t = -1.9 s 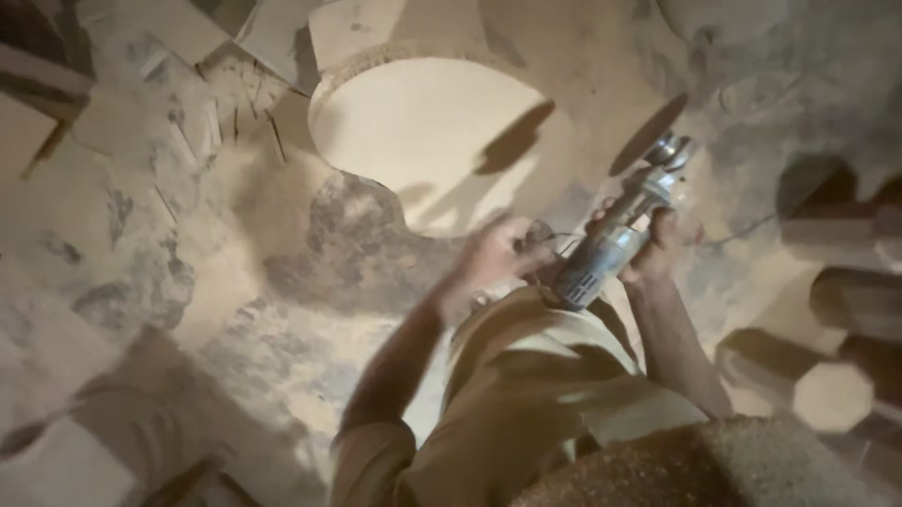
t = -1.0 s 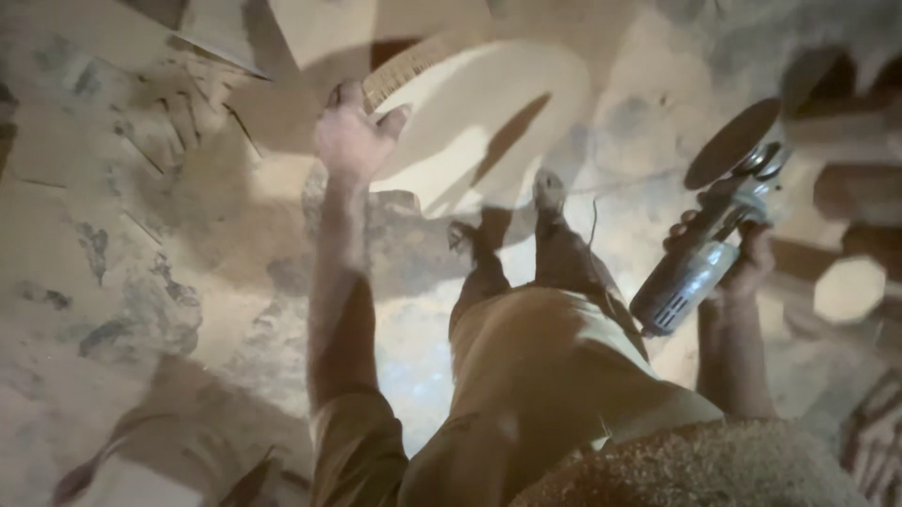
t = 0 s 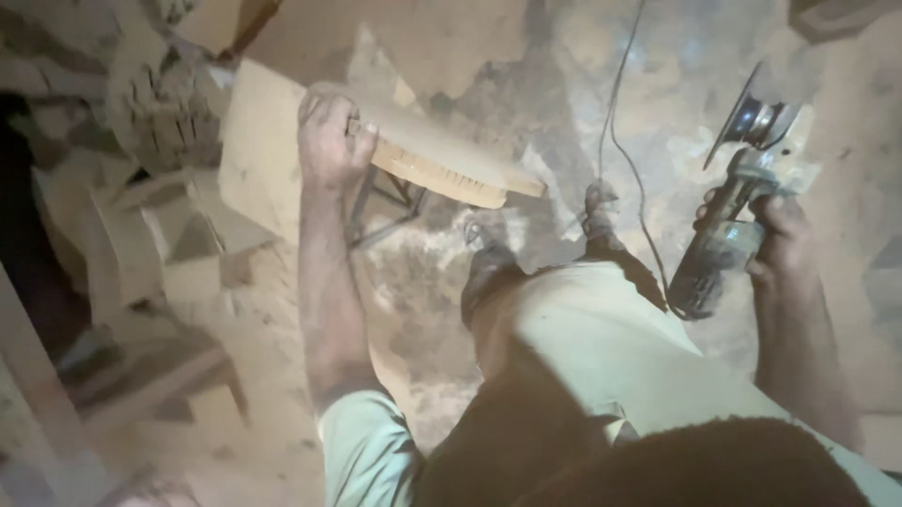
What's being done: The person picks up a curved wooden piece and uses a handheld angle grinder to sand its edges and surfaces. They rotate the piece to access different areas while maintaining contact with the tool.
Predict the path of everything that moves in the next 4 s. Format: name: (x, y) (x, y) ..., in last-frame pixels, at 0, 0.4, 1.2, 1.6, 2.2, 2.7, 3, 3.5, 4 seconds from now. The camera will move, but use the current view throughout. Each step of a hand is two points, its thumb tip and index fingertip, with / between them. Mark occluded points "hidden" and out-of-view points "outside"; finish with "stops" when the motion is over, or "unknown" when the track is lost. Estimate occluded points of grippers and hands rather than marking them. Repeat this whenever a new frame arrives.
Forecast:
curved wooden piece: (423, 148) (419, 138) (411, 147) (408, 143) (389, 132) (394, 143) (395, 142) (396, 141) (406, 139)
angle grinder: (736, 204) (651, 278) (675, 378) (567, 323) (486, 255) (491, 263) (500, 258) (513, 272) (521, 277)
left hand: (373, 127)/(354, 118) (374, 101)/(366, 99) (356, 116)/(348, 100) (338, 99)/(336, 98) (331, 91)/(322, 97) (340, 106)/(335, 107) (341, 107)/(337, 108) (334, 96)/(344, 79) (373, 103)/(377, 109)
right hand: (770, 203)/(734, 184) (674, 287)/(657, 252) (640, 378)/(682, 363) (557, 330)/(575, 299) (457, 263)/(510, 227) (462, 267)/(510, 225) (470, 266)/(531, 229) (493, 277)/(518, 240) (486, 301)/(543, 239)

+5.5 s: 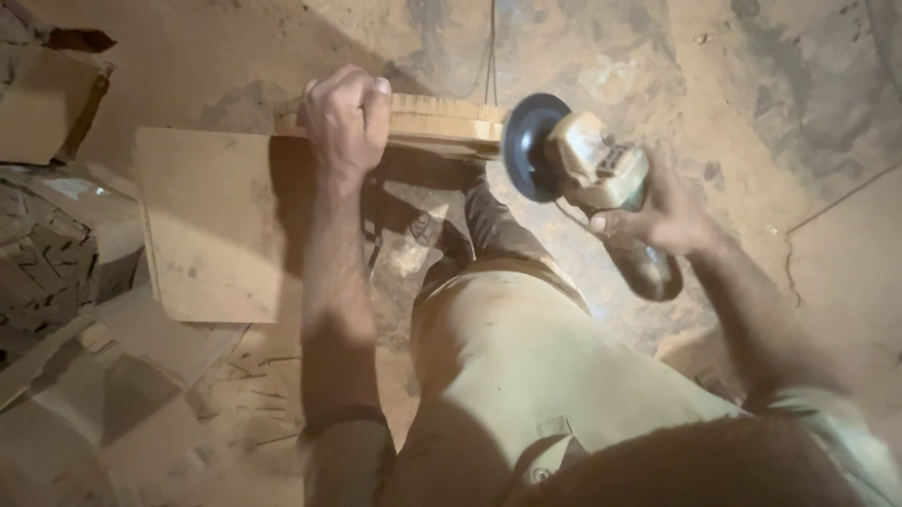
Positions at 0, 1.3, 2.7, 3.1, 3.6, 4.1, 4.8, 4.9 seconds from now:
angle grinder: (610, 190) (636, 195) (614, 153) (625, 156) (641, 179) (667, 180) (617, 155) (622, 155)
left hand: (378, 82)/(374, 98) (380, 87)/(374, 83) (387, 75)/(380, 98) (398, 69)/(385, 93) (392, 72)/(381, 96) (389, 70)/(381, 90) (382, 79)/(372, 98) (381, 80)/(372, 98)
right hand: (595, 224)/(615, 148) (616, 229)/(632, 154) (607, 208)/(617, 104) (611, 211)/(615, 104) (627, 224)/(635, 134) (650, 220)/(659, 135) (598, 208)/(619, 103) (602, 211)/(626, 105)

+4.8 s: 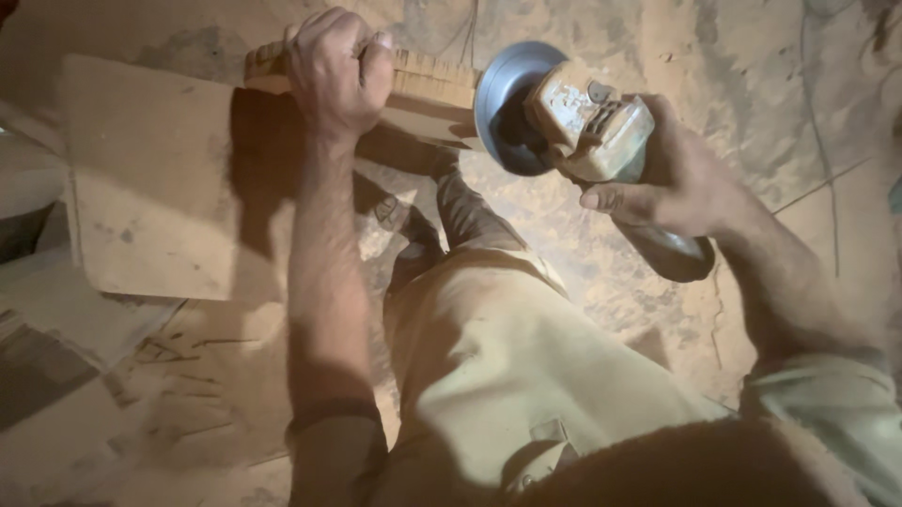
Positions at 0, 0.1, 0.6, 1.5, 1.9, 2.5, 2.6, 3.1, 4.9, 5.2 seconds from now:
curved wooden piece: (395, 85) (397, 87) (399, 92) (399, 93) (398, 96) (392, 95) (389, 91) (383, 94) (389, 95) (411, 100)
angle grinder: (613, 155) (617, 156) (623, 181) (592, 184) (594, 178) (594, 193) (590, 179) (604, 174) (612, 185) (599, 216)
left hand: (378, 39)/(364, 58) (378, 40)/(364, 58) (369, 46)/(363, 49) (357, 52)/(336, 68) (349, 59)/(337, 70) (347, 52)/(326, 67) (347, 48)/(325, 67) (350, 47)/(325, 69) (345, 38)/(340, 45) (313, 45)/(305, 40)
right hand: (590, 206)/(620, 104) (593, 209)/(625, 107) (604, 222)/(635, 140) (572, 215)/(604, 139) (573, 209)/(611, 137) (572, 226)/(603, 156) (569, 221)/(606, 136) (580, 220)/(615, 126) (595, 209)/(613, 138) (587, 227)/(592, 178)

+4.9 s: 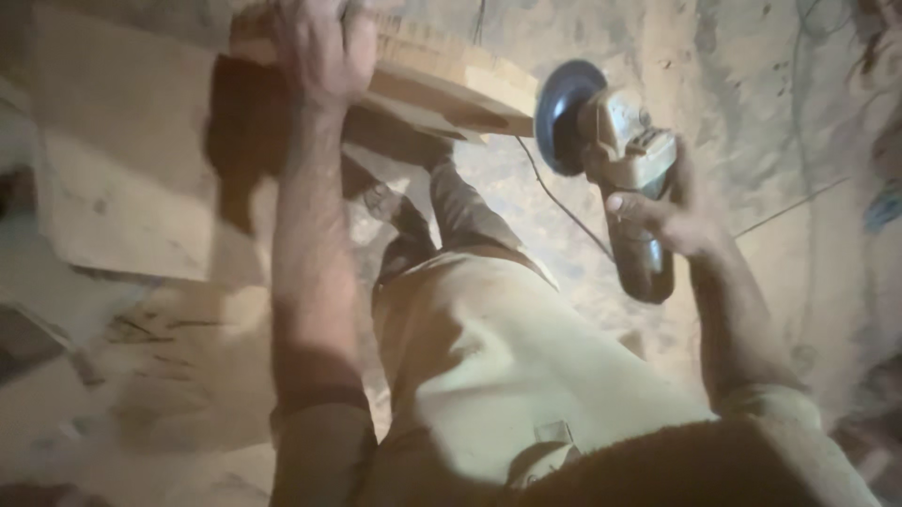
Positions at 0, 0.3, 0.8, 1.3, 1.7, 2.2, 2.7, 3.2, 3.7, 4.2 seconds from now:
curved wooden piece: (397, 70) (423, 76) (404, 86) (394, 88) (395, 84) (397, 94) (394, 88) (393, 91) (396, 90) (414, 77)
angle grinder: (631, 180) (612, 212) (566, 204) (562, 206) (560, 192) (571, 217) (554, 214) (557, 208) (551, 211) (533, 221)
left hand: (354, 3)/(347, 11) (320, 6)/outside (285, 3)/(294, 21) (269, 7)/(276, 31) (272, 3)/(281, 26) outside/(266, 26) outside/(267, 22) outside/(262, 32) outside/(246, 18) outside
right hand: (613, 204)/(633, 131) (601, 222)/(605, 173) (555, 216)/(580, 171) (546, 218)/(580, 177) (541, 220)/(579, 163) (570, 215)/(576, 179) (543, 217)/(563, 180) (543, 218)/(571, 179) (557, 202)/(544, 183) (541, 215)/(522, 202)

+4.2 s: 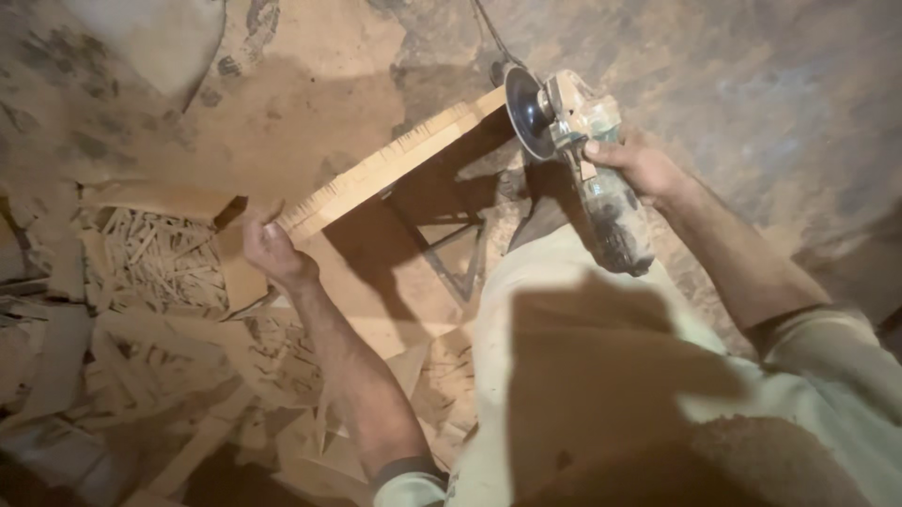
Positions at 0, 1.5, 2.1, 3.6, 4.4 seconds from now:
curved wooden piece: (392, 162) (401, 171) (403, 173) (379, 178) (400, 129)
angle grinder: (592, 155) (572, 153) (571, 160) (578, 131) (682, 99)
left hand: (272, 226)/(280, 207) (279, 234)/(292, 223) (293, 227)/(305, 214) (313, 207)/(317, 205) (335, 157)/(338, 168)
right hand: (587, 150)/(572, 143) (559, 161)/(547, 120) (555, 199)/(569, 116) (566, 181)/(567, 68) (682, 91)/(661, 86)

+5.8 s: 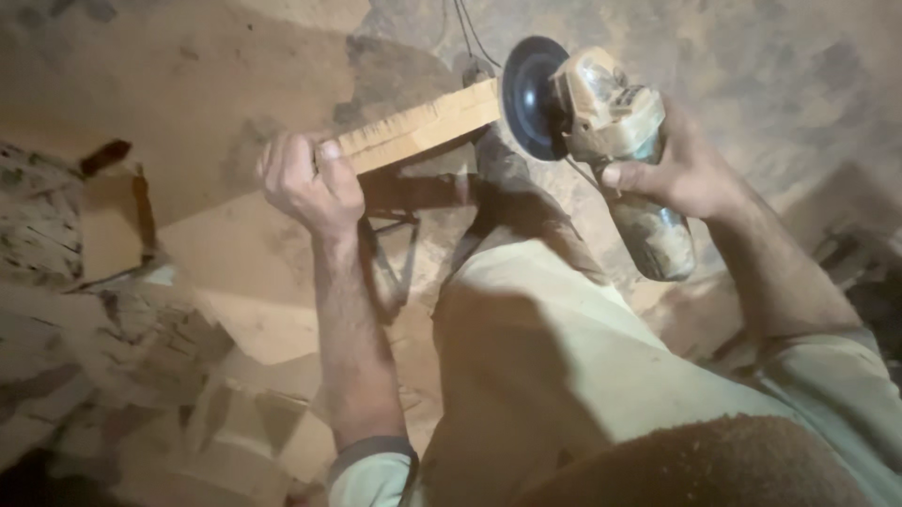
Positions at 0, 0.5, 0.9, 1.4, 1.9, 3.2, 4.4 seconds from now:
angle grinder: (623, 145) (614, 131) (636, 129) (617, 139) (617, 132) (626, 134) (582, 152)
left hand: (334, 140)/(328, 146) (341, 131)/(335, 133) (339, 136)/(337, 138) (331, 139)/(327, 145) (335, 129)/(329, 135) (319, 146)/(317, 143) (262, 164)/(266, 153)
right hand: (603, 178)/(623, 93) (585, 190)/(626, 64) (609, 169)/(651, 64) (611, 141)/(595, 118) (598, 164)/(612, 73) (608, 152)/(633, 77) (563, 177)/(613, 96)

